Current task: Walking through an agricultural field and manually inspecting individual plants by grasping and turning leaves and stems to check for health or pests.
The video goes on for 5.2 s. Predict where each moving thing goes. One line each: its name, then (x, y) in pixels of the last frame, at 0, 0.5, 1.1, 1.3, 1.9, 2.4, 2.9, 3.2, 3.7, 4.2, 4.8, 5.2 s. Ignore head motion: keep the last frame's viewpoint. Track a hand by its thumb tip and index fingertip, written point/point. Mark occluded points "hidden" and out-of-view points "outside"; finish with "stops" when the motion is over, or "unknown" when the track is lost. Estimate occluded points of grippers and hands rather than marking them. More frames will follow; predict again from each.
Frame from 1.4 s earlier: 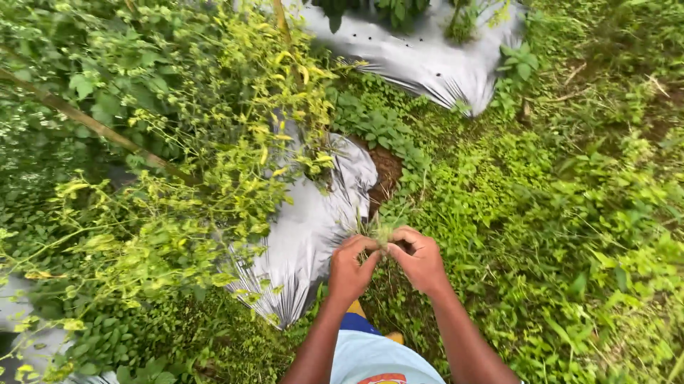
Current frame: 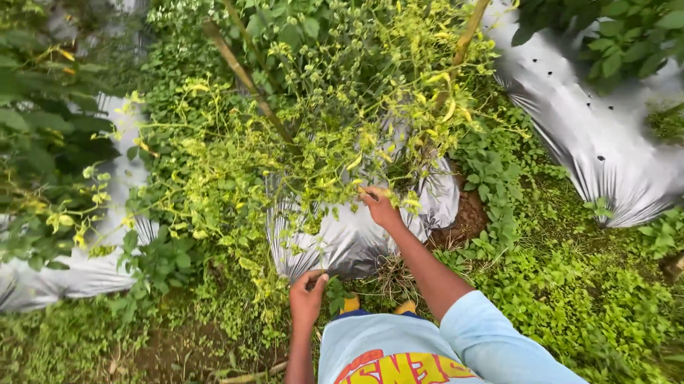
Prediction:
small yellow-orange chili pepper: (370, 194) (362, 201) (361, 206) (360, 210) (358, 213) hidden hidden hidden hidden hidden (410, 259) (472, 251)
left hand: (324, 277)/(324, 273) (330, 268)/(329, 260) (354, 235)/(349, 224) (348, 212)/(349, 210) (350, 206)/(355, 205) (341, 215)/(344, 215) (342, 215)/(338, 216) (345, 224)/(346, 217) (353, 254)/(355, 248) (360, 260)/(360, 253) (416, 244)/(415, 232) (491, 254)/(475, 226)
right hand: (363, 193)/(362, 190) (366, 207)/(361, 200) (368, 209)/(359, 208) (366, 214)/(360, 212) (367, 222)/(360, 218) (456, 180)/(458, 192) (408, 155)/(406, 144) (414, 155)/(408, 145) (403, 157)/(398, 152) (439, 167)/(434, 157) (475, 201)/(458, 187) (473, 248)/(467, 239)

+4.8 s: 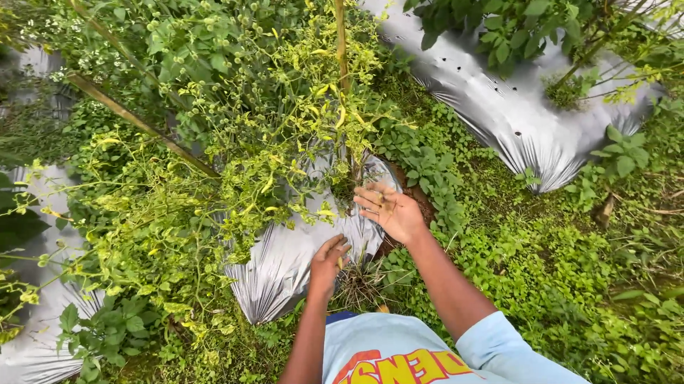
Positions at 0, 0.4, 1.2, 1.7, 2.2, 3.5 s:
small yellow-orange chili pepper: (340, 262) (397, 241) hidden hidden hidden hidden
left hand: (341, 247)/(341, 236) (404, 239)/(391, 218) (335, 124)/(340, 107) (347, 118)/(344, 104) (336, 114)/(340, 107) (286, 161)/(288, 162)
right hand: (384, 195)/(367, 184) (401, 239)/(397, 231) (462, 275)/(461, 269) (454, 272)/(455, 266) (453, 273)/(452, 267) (440, 275)/(440, 268)

